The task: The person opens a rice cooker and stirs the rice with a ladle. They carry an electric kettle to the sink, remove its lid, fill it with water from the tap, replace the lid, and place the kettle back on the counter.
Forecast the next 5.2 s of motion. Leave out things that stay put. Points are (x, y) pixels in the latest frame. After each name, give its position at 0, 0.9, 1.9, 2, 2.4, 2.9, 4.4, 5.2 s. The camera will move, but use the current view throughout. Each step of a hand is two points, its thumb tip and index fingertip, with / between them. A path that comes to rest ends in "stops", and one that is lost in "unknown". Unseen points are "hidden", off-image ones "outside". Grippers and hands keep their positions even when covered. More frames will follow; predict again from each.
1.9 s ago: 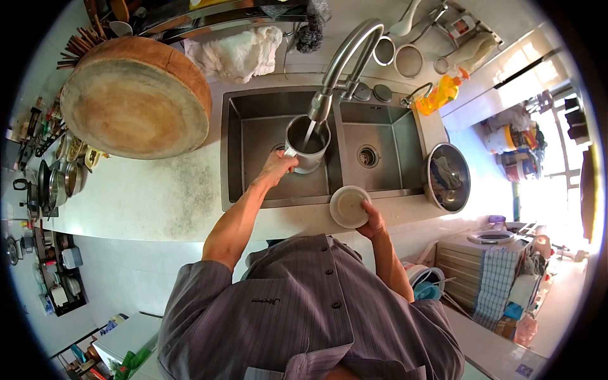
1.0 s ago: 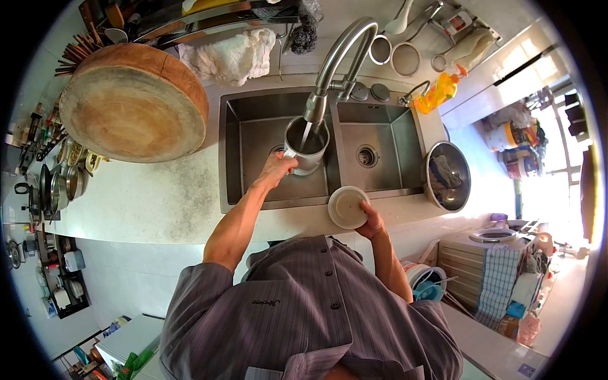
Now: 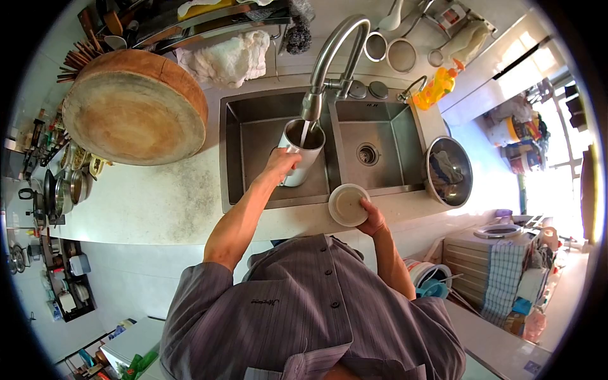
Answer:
round white kettle lid: (349, 205) (349, 205) (350, 200) (354, 192) (365, 131) (324, 102) (320, 107) (327, 107)
right hand: (362, 198)/(347, 196) (362, 198)/(346, 196) (365, 191)/(350, 189) (369, 183)/(353, 180) (367, 131)/(364, 124) (319, 101)/(312, 89) (315, 107)/(311, 99) (319, 108)/(308, 100)

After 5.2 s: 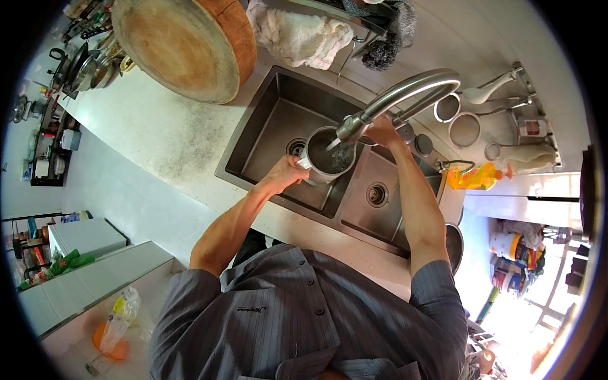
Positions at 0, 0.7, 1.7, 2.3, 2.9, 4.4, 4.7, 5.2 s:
white electric kettle: (329, 156) (327, 157) (200, 185) (120, 207) (73, 197) (38, 145) (36, 132) (38, 105)
round white kettle lid: (368, 134) (373, 133) (180, 170) (109, 200) (67, 195) (36, 143) (34, 131) (36, 103)
left hand: (309, 175)/(305, 175) (308, 179)/(305, 179) (173, 204)/(181, 215) (105, 223)/(116, 233) (69, 209)/(74, 214) (37, 150)/(37, 150) (34, 139)/(34, 138) (34, 110)/(35, 110)
right hand: (360, 131)/(354, 116) (370, 135)/(370, 123) (179, 200)/(154, 187) (65, 230)/(55, 206) (67, 181)/(67, 174) (36, 133)/(35, 131) (40, 121)/(40, 120) (43, 108)/(44, 107)

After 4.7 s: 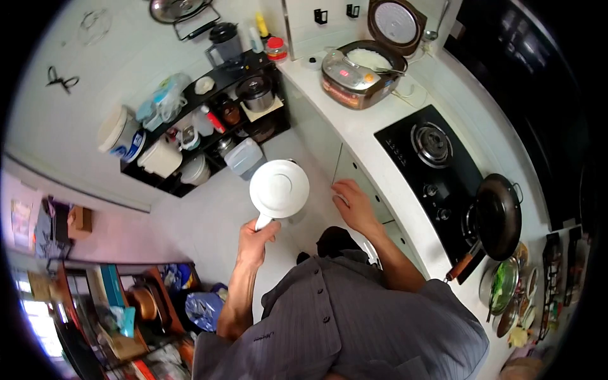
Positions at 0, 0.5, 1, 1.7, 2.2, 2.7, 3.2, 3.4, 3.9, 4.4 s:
white electric kettle: (280, 195) (284, 74) (301, 38) (313, 38) (311, 40) (311, 46) stops
round white kettle lid: (279, 188) (282, 59) (303, 25) (314, 26) stops
metal rice ladle: (390, 71) (390, 71) (390, 71) (390, 71) (390, 71) (390, 71) (390, 71) (390, 71) (386, 63) (382, 41)
left hand: (277, 226)/(277, 225) (274, 79)/(275, 79) (293, 33)/(291, 37) (304, 30)/(304, 36) (303, 36)/(303, 43) (294, 71)/(292, 67) (297, 77)/(299, 68) (293, 82)/(296, 77) (301, 74)/(303, 72) (316, 62)/(318, 61)
right hand: (336, 198)/(334, 188) (308, 113)/(306, 108) (306, 90)/(306, 87) (294, 83)/(295, 81) (291, 86)/(290, 84) (297, 92)/(298, 91) (296, 86)/(298, 85) (333, 63)/(336, 61) (397, 55)/(392, 62) (383, 32)/(383, 40)

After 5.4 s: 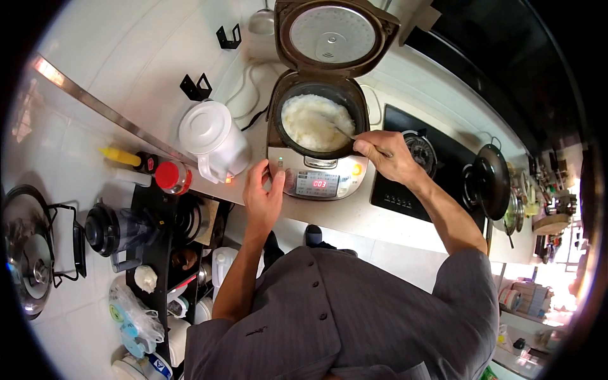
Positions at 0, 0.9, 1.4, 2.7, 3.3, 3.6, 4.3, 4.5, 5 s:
metal rice ladle: (351, 137) (365, 146) (383, 138) (359, 141) (367, 139) (374, 129) (341, 140) (362, 150) (379, 158)
hinged rice cooker lid: (333, 35) (333, 35) (333, 35) (333, 35) (333, 35) (333, 35) (333, 35) (340, 35) (327, 81)
left hand: (281, 174)/(268, 161) (280, 177)/(268, 164) (279, 176)/(268, 163) (283, 180)/(267, 163) (279, 182)/(267, 165) (275, 175)/(264, 158) (302, 47)/(293, 23) (351, 18)/outside (343, 118)/(349, 84)
right hand: (356, 145)/(358, 144) (400, 136)/(383, 145) (421, 137)/(400, 142) (390, 133)/(376, 139) (407, 140)/(391, 145) (413, 138)/(397, 138) (346, 177)/(339, 162) (378, 180)/(366, 155) (425, 159)/(425, 145)

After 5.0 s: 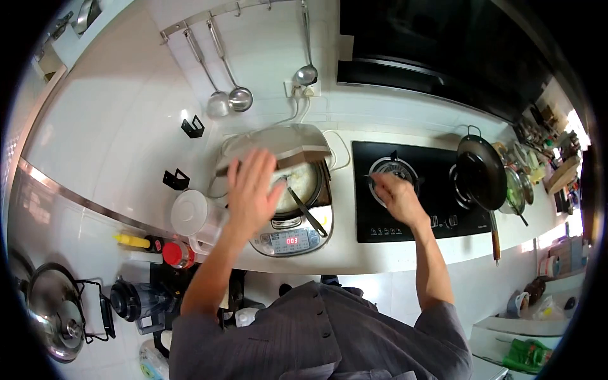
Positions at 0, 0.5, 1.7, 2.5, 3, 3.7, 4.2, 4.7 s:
metal rice ladle: (304, 209) (304, 209) (304, 209) (293, 215) (297, 219) hidden hidden hidden
hinged rice cooker lid: (275, 148) (277, 170) (271, 115) (258, 111) stops
white power plug: (310, 91) (312, 92) (350, 136) (350, 136) (350, 136) hidden hidden hidden
left hand: (280, 185)/(271, 157) (300, 236)/(283, 206) (260, 107)/(253, 86) (236, 191)/(221, 179) (246, 303)/(240, 300) outside/(217, 376) outside outside
right hand: (379, 190)/(375, 177) (310, 99)/(320, 98) (355, 197)/(357, 197) (312, 241)/(304, 223) (340, 217)/(323, 210) (270, 347)/(257, 346) outside/(250, 379) outside

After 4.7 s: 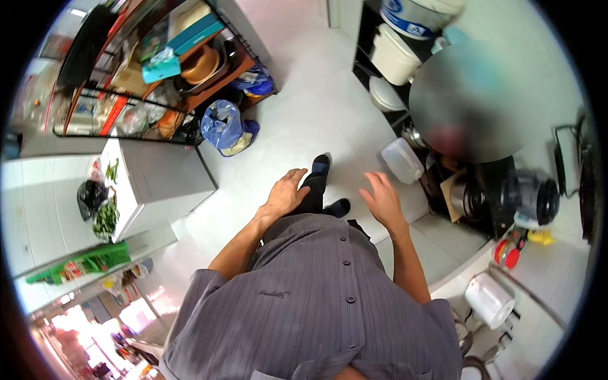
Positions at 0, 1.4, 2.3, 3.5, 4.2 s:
left hand: (306, 189)/(305, 170) (285, 34)/(282, 28) outside outside unknown
right hand: (364, 191)/(368, 174) (309, 50)/(310, 49) outside outside outside

